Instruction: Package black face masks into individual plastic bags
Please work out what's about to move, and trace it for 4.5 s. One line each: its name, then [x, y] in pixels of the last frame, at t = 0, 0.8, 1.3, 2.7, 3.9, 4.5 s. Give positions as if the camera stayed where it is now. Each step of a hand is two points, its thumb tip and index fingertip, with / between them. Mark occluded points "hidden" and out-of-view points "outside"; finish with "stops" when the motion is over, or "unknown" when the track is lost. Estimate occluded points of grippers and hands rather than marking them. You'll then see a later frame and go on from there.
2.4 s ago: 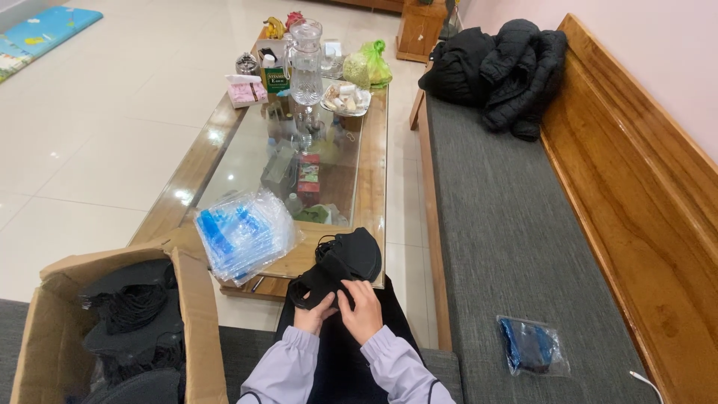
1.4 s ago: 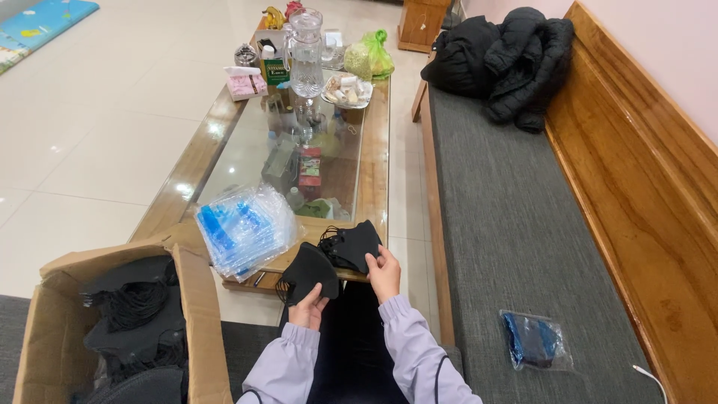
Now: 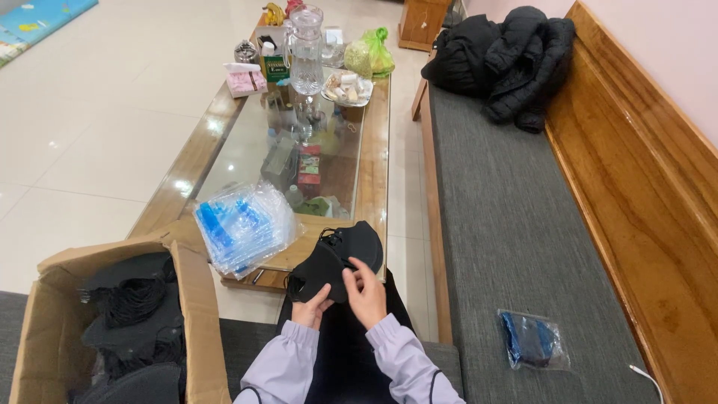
small bunch of black face masks: [317, 275] [326, 287] [325, 287] [313, 277] [337, 273] [355, 280]
left hand: [329, 287]/[316, 271] [341, 296]/[338, 289] [342, 297]/[339, 292] [328, 285]/[306, 287] [341, 287]/[339, 276] [355, 291]/[352, 279]
right hand: [346, 272]/[348, 259] [348, 270]/[347, 249] [346, 271]/[342, 267] [356, 264]/[357, 260] [350, 264]/[357, 236] [359, 258]/[364, 233]

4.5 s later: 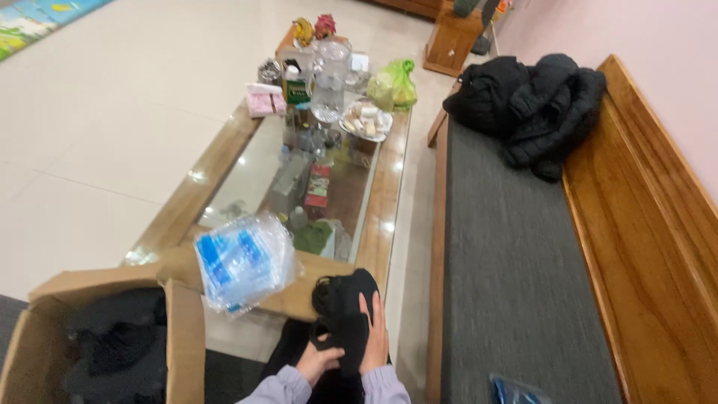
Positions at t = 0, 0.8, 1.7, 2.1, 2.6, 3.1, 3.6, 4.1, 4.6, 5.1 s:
small bunch of black face masks: [344, 337] [336, 335] [332, 337] [331, 337] [332, 338] [328, 338] [321, 331] [304, 329] [314, 326] [324, 327]
left hand: [343, 347]/[343, 331] [340, 349]/[336, 334] [338, 355]/[336, 338] [338, 353]/[335, 338] [336, 352]/[335, 337] [335, 350]/[334, 339] [330, 347]/[329, 331] [316, 344]/[298, 332] [322, 339]/[308, 324] [330, 344]/[327, 329]
right hand: [352, 317]/[361, 290] [351, 364]/[362, 340] [349, 361]/[353, 340] [348, 364]/[355, 337] [350, 357]/[360, 330] [349, 357]/[350, 346] [342, 354]/[343, 345] [369, 314]/[374, 308] [370, 317]/[382, 295] [367, 321]/[369, 298]

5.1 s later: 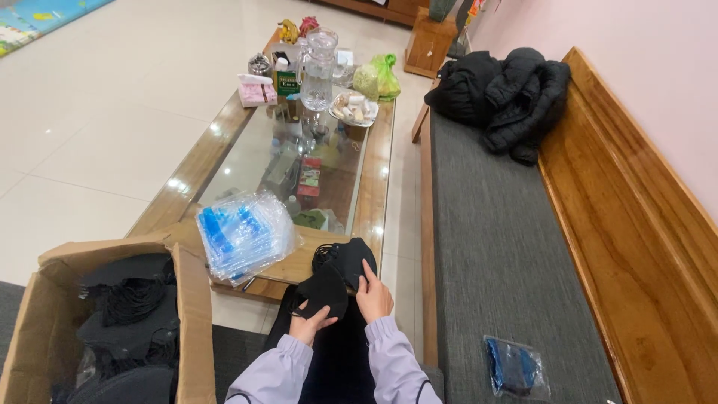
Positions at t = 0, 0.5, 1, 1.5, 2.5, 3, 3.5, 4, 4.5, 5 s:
left hand: [329, 307]/[325, 294] [331, 308]/[326, 295] [332, 309]/[327, 297] [332, 312]/[330, 300] [332, 313]/[327, 307] [325, 312]/[316, 304] [321, 311]/[310, 302] [327, 310]/[323, 300] [330, 309]/[325, 300] [331, 308]/[328, 303]
right hand: [362, 278]/[363, 259] [361, 280]/[362, 262] [343, 303]/[348, 287] [344, 308]/[351, 284] [347, 307]/[342, 303] [363, 280]/[366, 274] [372, 278]/[385, 270] [353, 287]/[356, 265] [354, 286]/[356, 263] [350, 289]/[350, 268]

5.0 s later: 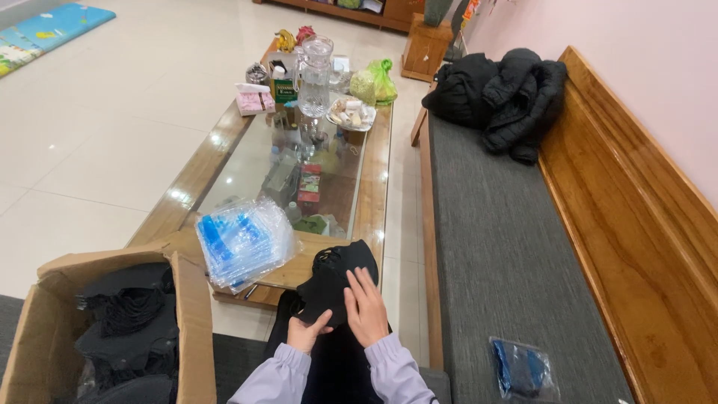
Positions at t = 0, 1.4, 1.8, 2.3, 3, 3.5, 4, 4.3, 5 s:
small bunch of black face masks: [322, 299] [316, 298] [314, 307] [302, 298] [307, 296] [316, 294] stops
left hand: [331, 312]/[327, 307] [331, 311]/[329, 307] [328, 313]/[324, 309] [317, 310]/[313, 309] [317, 309]/[316, 303] [321, 309]/[302, 300] [319, 308]/[304, 318] [322, 309]/[307, 301] [323, 310]/[312, 316]
right hand: [347, 291]/[348, 271] [335, 308]/[334, 304] [340, 297]/[335, 295] [367, 280]/[374, 273] [366, 283]/[370, 266] stops

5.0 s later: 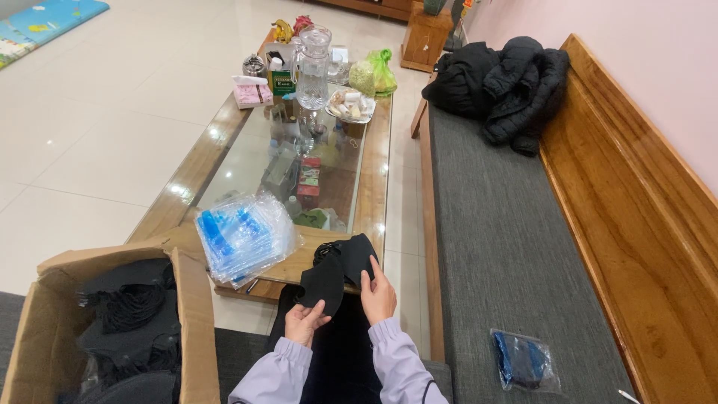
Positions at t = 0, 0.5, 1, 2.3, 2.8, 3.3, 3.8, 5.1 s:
small bunch of black face masks: [322, 285] [316, 285] [347, 255] hidden hidden hidden hidden hidden
left hand: [323, 302]/[313, 308] [323, 302]/[320, 295] [327, 305]/[325, 300] [344, 261]/[327, 222] [351, 269]/[361, 240] [351, 274]/[358, 245] [350, 274]/[359, 248] [355, 278]/[328, 243]
right hand: [365, 272]/[371, 256] [328, 301]/[328, 293] [358, 270]/[362, 260] [353, 274]/[368, 262] [357, 272]/[364, 255] [361, 276]/[369, 253] [361, 277]/[367, 257] [358, 280]/[361, 262]

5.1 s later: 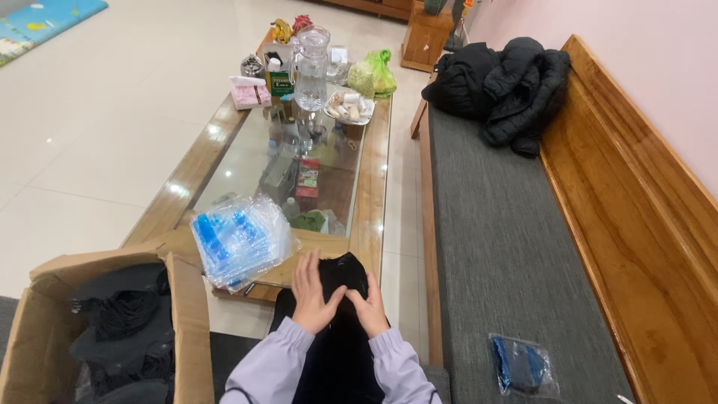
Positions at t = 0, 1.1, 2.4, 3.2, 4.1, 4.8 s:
stack of black face masks: [342, 277] [346, 303] [379, 278] [360, 284] [335, 293] [330, 308]
clear plastic bag with blue print: [243, 239] [243, 239] [321, 265] [330, 252] [333, 292] [330, 308]
left hand: [345, 286]/[317, 250] [294, 252]/[282, 228] [344, 286]/[337, 277] [343, 283]/[343, 281] [341, 290]/[340, 286] [320, 298]/[320, 289]
right hand: [348, 288]/[351, 269] [346, 307]/[350, 300] [377, 282]/[387, 278] [353, 285]/[360, 278] [354, 284]/[355, 275] [349, 292]/[376, 265]

